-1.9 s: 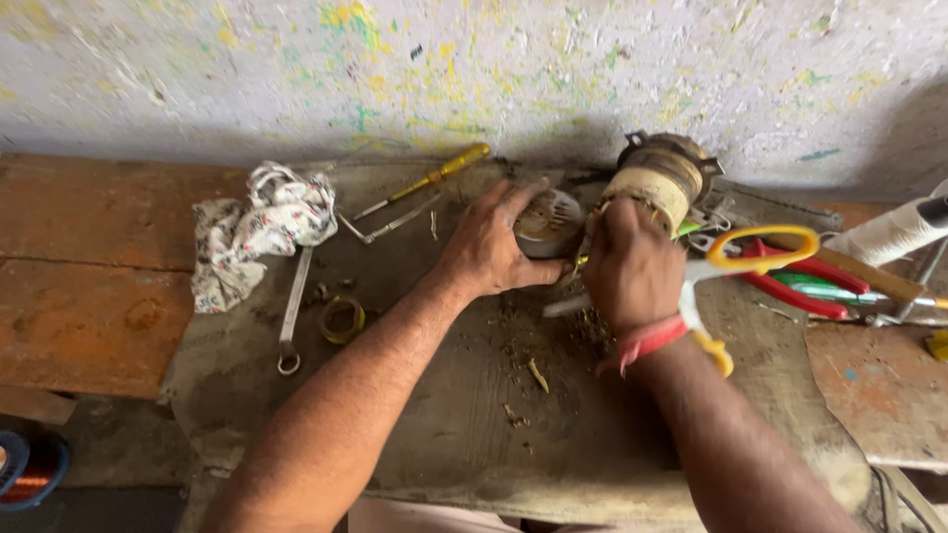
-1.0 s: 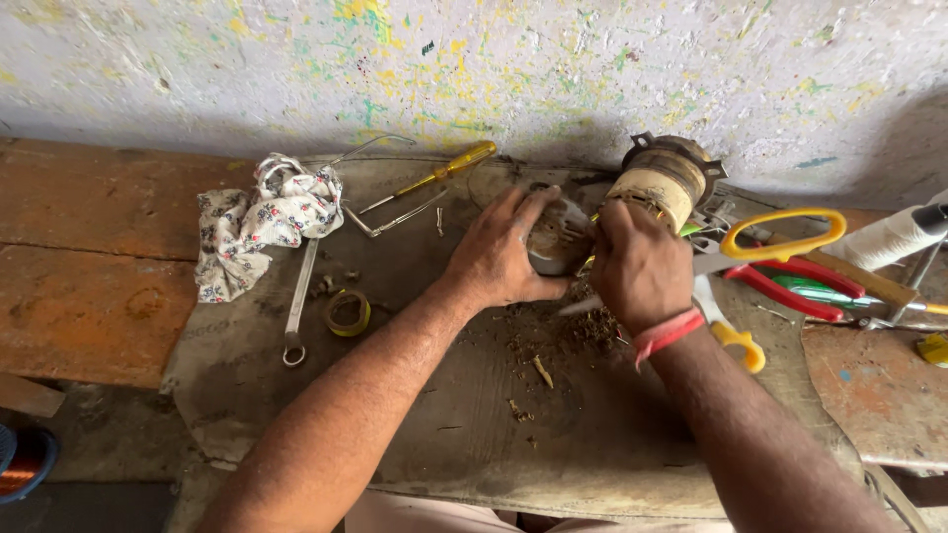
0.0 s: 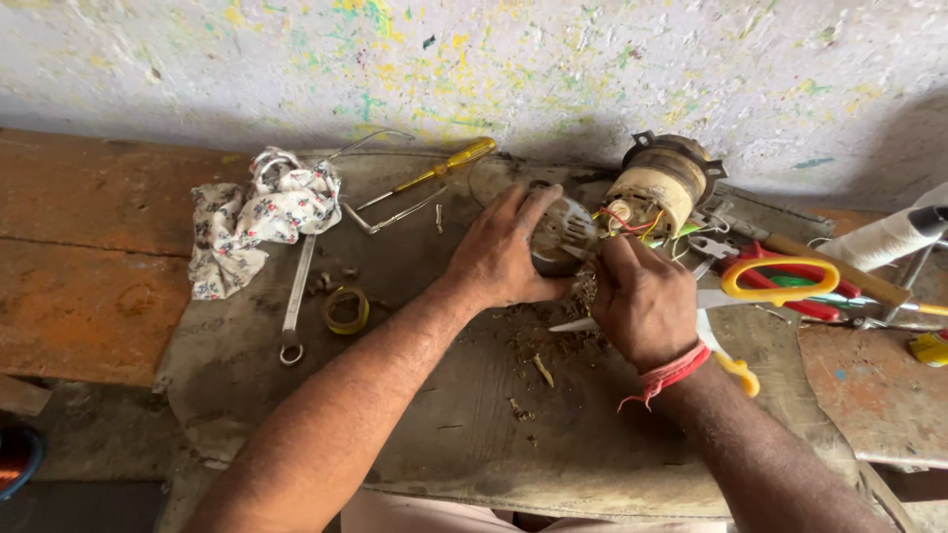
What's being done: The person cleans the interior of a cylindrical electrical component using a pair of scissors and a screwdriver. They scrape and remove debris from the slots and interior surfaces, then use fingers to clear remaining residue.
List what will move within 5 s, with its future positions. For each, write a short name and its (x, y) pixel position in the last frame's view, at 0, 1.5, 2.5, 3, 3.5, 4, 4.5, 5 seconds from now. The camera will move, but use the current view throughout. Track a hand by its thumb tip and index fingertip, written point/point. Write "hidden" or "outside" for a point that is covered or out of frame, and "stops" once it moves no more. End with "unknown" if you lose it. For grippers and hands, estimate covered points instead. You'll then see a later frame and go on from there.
yellow-handled scissors: (696, 303) (701, 274) (691, 303) (691, 301) (695, 284) (699, 275) (691, 300) (828, 323)
left hand: (570, 285)/(552, 182) (574, 291)/(553, 184) (571, 290)/(552, 185) (573, 288)/(554, 183) (571, 292)/(553, 186) (578, 289)/(554, 183) (569, 287)/(552, 183) (564, 257)/(545, 163)
right hand: (602, 256)/(611, 258) (601, 223)/(608, 228) (595, 254)/(600, 254) (593, 255)/(600, 258) (599, 231)/(605, 239) (600, 225)/(603, 227) (592, 244)/(598, 249) (743, 201)/(745, 208)

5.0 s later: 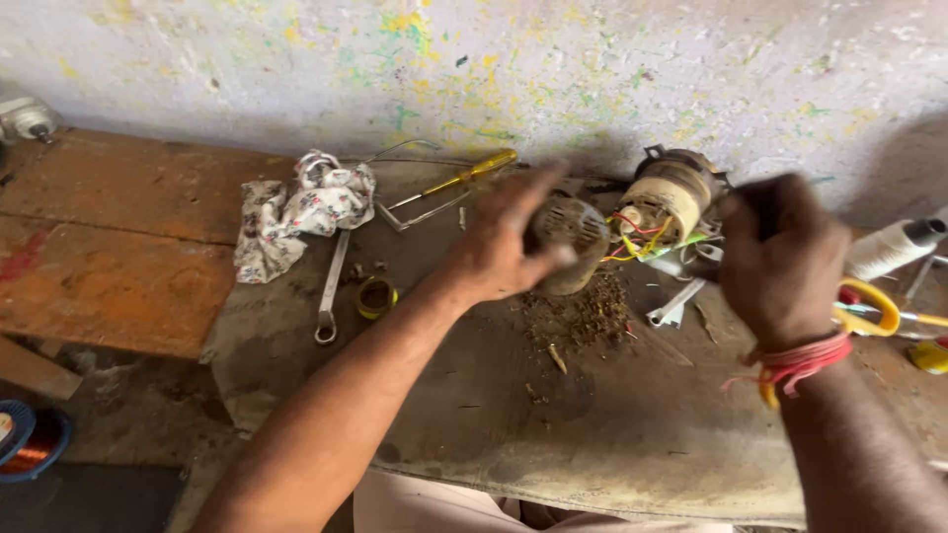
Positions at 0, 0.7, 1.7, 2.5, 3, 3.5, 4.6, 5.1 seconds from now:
yellow-handled scissors: (815, 308) (584, 282) (434, 246) (443, 215) (470, 200) (468, 195) (473, 203) (473, 209)
left hand: (575, 252)/(559, 166) (588, 260)/(598, 240) (517, 226)/(496, 226) (521, 206)/(496, 208) (546, 191)/(517, 195) (540, 200)/(514, 202) stops
right hand: (736, 200)/(739, 207) (621, 128)/(565, 151) (572, 196)/(570, 184) (577, 196)/(575, 191) (580, 191)/(576, 185) (581, 189)/(579, 178) (584, 181)/(586, 168) (585, 182)/(588, 171)

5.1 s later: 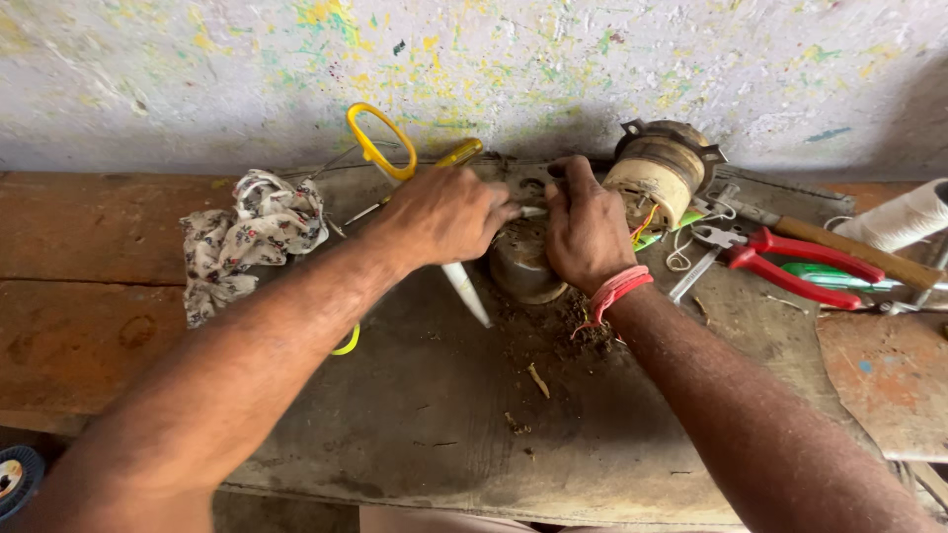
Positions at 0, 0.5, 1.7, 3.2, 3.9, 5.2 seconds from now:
yellow-handled scissors: (430, 228) (419, 238) (423, 289) (427, 295) (410, 263) (413, 269)
left hand: (512, 213)/(482, 217) (506, 220)/(477, 226) (507, 250)/(480, 250) (517, 255)/(488, 256) (506, 216)/(475, 228) (506, 259)/(471, 254)

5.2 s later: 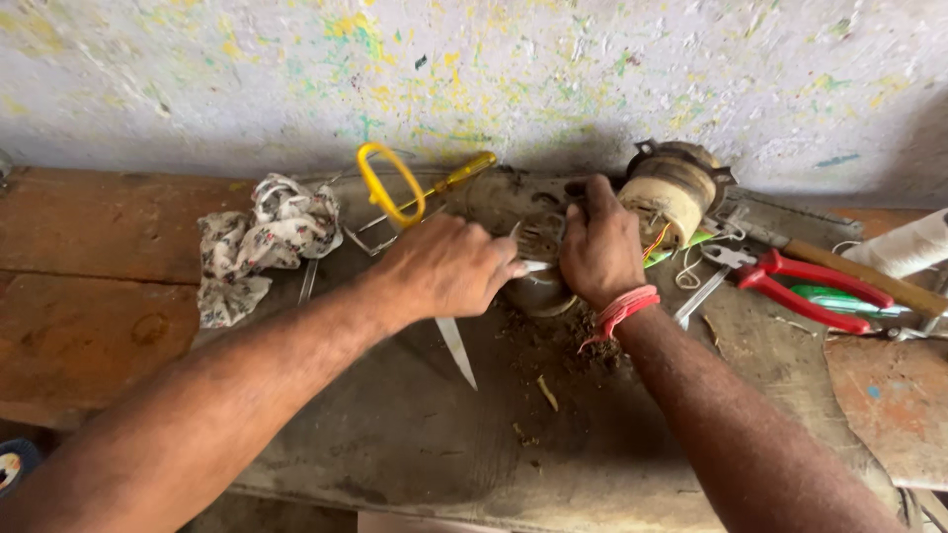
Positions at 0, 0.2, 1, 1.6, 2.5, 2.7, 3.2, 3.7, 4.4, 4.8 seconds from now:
yellow-handled scissors: (430, 277) (438, 247) (443, 297) (433, 326) (315, 404) (324, 399) (373, 324) stops
slotted cylindrical metal cover: (539, 266) (540, 267) (546, 265) (541, 266) (550, 272) (564, 285) (561, 276) (580, 295) (593, 307) (560, 313)
thin grey wire: hidden hidden hidden hidden hidden (491, 202) (491, 202) (502, 185) (490, 209) (465, 192)
left hand: (520, 270)/(487, 264) (529, 232)/(498, 236) (533, 276)/(500, 274) (522, 335)/(481, 330) (407, 329)/(379, 348) (412, 332)/(388, 351) (464, 252)/(461, 201) (527, 261)/(522, 258) (500, 288)/(501, 284) (482, 292)/(463, 290)
right hand: (578, 205)/(578, 188) (580, 207)/(579, 189) (580, 206)/(578, 191) (577, 208)/(577, 193) (530, 302)/(511, 191) (563, 322)/(533, 222) (553, 317)/(574, 208) (551, 331)/(600, 233) (556, 335)/(609, 250) (542, 346)/(577, 265)

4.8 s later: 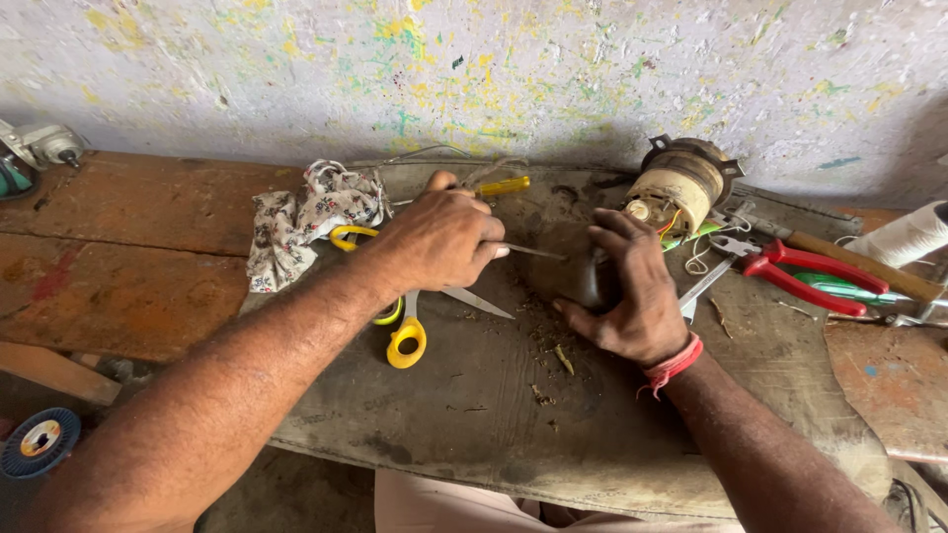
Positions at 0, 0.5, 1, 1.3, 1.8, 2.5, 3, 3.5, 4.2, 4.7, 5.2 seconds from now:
yellow-handled scissors: (410, 284) (410, 284) (410, 273) (410, 275) (467, 274) (501, 228) (495, 231) (491, 236) (498, 249) (503, 236) (497, 233)
slotted cylindrical metal cover: (578, 272) (562, 256) (579, 254) (590, 257) (584, 254) (584, 248) stops
thin grey wire: (492, 170) (498, 174) (517, 171) stops
left hand: (505, 258)/(488, 257) (509, 263)/(508, 233) (462, 288)/(452, 248) (447, 259)/(431, 237) (528, 257)/(510, 265) (558, 220)/(536, 214) (560, 231)/(530, 229) (549, 221)/(530, 225) (559, 234)/(543, 232) (562, 226)/(543, 225) (552, 219)/(537, 227)
right hand: (559, 305)/(594, 226) (552, 304)/(536, 235) (564, 301)/(597, 216) (574, 308)/(594, 217) (558, 303)/(596, 223) (556, 302)/(620, 191) (557, 294)/(615, 191) (560, 293)/(609, 196) stops

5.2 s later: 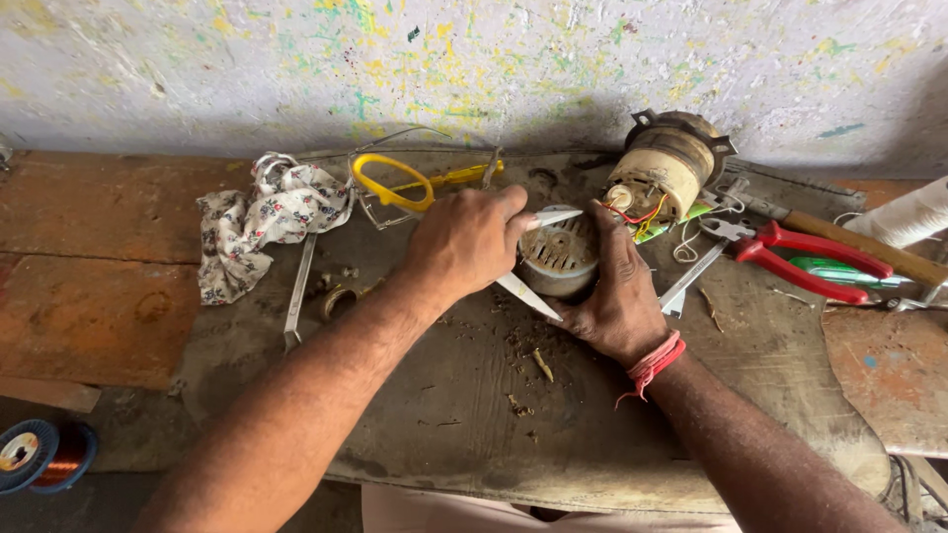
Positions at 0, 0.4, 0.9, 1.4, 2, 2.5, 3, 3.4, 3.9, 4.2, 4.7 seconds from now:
yellow-handled scissors: (462, 249) (470, 253) (392, 303) (441, 374) (538, 400) (639, 420) (735, 322) (732, 301) (745, 259) (757, 277) (756, 295)
left hand: (528, 221)/(512, 230) (532, 226)/(514, 232) (458, 243)/(434, 262) (431, 276)/(477, 308) (487, 316)/(500, 301) (480, 306)/(486, 301) (589, 313)/(528, 189) (573, 299)/(554, 190) (573, 295)/(554, 197) stops
right hand: (536, 301)/(595, 200) (544, 298)/(596, 201) (537, 316)/(609, 199) (505, 376)/(501, 293) (527, 432)/(527, 342) (575, 402)/(567, 389) (658, 288)/(677, 289) (647, 274)/(638, 242) (611, 218)/(615, 207) (621, 243)/(638, 251) (616, 264)/(632, 267)

